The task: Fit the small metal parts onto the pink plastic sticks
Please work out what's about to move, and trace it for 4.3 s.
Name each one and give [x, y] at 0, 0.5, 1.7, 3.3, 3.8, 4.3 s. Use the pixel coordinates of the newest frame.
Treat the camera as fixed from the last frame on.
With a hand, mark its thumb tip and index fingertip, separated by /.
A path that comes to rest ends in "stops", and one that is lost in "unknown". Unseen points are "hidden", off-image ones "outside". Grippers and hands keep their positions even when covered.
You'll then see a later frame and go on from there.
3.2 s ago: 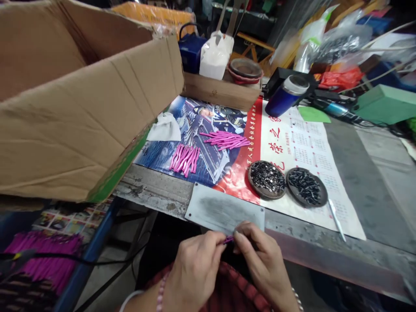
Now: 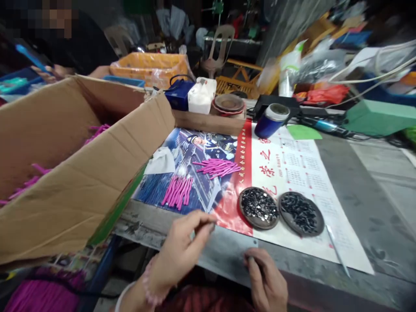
left hand: [209, 223]/[216, 225] [230, 172]/[226, 167] [232, 277]/[227, 279] unknown
right hand: [252, 261]/[246, 257] [250, 259]/[245, 259] [225, 293]/[214, 292] [255, 223]/[254, 221] [253, 220]/[254, 221] [254, 230]/[258, 236]

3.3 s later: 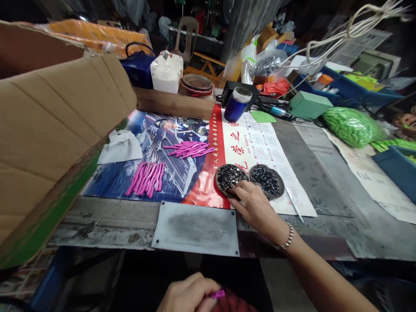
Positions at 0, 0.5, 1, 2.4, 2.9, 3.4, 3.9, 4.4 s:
pink plastic stick: hidden hidden hidden [202, 253] [203, 239] [202, 234] [198, 235] [191, 236]
small metal hinge piece: hidden hidden hidden [215, 255] [216, 237] [215, 236] [210, 241] [206, 237]
right hand: [230, 197]/[229, 196] [228, 196]/[229, 196] [229, 202]/[233, 207] [219, 248]/[220, 255] [221, 234]/[220, 241] [219, 239]/[218, 234] [210, 243]/[211, 240] [212, 238]/[209, 239]

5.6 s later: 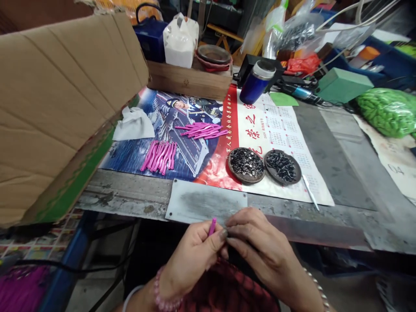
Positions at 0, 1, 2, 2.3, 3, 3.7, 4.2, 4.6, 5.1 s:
pink plastic stick: [213, 227] [224, 242] [226, 242] [228, 241] [223, 237] [224, 234] [219, 224] [217, 222] [218, 218]
small black metal pin: hidden hidden hidden hidden hidden hidden [225, 221] [220, 217] [220, 212]
left hand: [227, 226]/[225, 247] [220, 244]/[225, 250] [224, 242]/[226, 248] [224, 243]/[231, 236] [215, 238]/[226, 241] [217, 235]/[227, 239] [216, 225]/[221, 225] [216, 223]/[217, 220] [222, 219]/[223, 222]
right hand: [233, 237]/[226, 238] [235, 240]/[230, 246] [232, 235]/[243, 251] [230, 234]/[244, 249] [259, 186]/[255, 183] [250, 181]/[250, 181] [231, 224]/[233, 229] [228, 221]/[227, 225] [233, 222]/[227, 217]

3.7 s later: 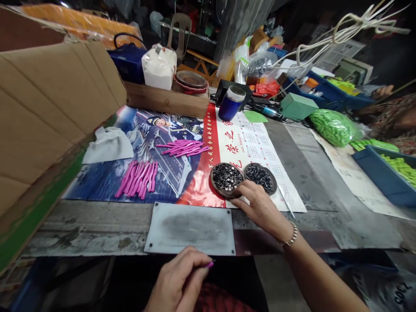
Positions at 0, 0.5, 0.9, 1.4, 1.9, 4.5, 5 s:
pink plastic stick: [210, 264] [204, 251] [202, 249] [203, 246] [201, 247] hidden hidden
small black metal pin: hidden [210, 248] [205, 244] [204, 239] [203, 240] hidden hidden
left hand: [202, 266]/[213, 270] [201, 254]/[207, 252] [201, 251]/[203, 247] [207, 247]/[208, 249] [204, 248]/[204, 248] unknown
right hand: [233, 197]/[234, 197] [217, 250]/[219, 257] [213, 247]/[212, 254] [219, 247]/[212, 242] [212, 250]/[209, 250] [218, 257]/[217, 264] [196, 264]/[210, 236]

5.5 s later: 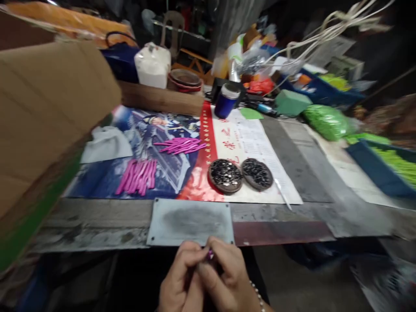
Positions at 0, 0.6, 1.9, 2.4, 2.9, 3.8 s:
pink plastic stick: [211, 257] [174, 245] [187, 255] hidden hidden [189, 248]
left hand: [204, 265]/[211, 264] [170, 250]/[179, 251] [172, 267]/[189, 258] [172, 229]/[181, 231] [167, 231]/[176, 236] [180, 256]/[190, 262]
right hand: [203, 255]/[211, 272] [229, 225]/[227, 235] [220, 236]/[216, 243] [233, 234]/[231, 236] [237, 237]/[232, 238] [194, 246]/[190, 251]

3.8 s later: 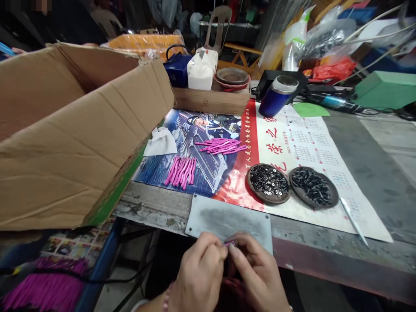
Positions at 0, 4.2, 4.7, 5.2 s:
pink plastic stick: [227, 245] [237, 247] [231, 250] [231, 250]
left hand: [218, 250]/[227, 259] [228, 255]/[238, 253] [222, 257]/[231, 260] [222, 257]/[232, 265]
right hand: [231, 246]/[226, 248] [252, 228]/[237, 234] [237, 238]/[237, 251] [237, 240]/[239, 256]

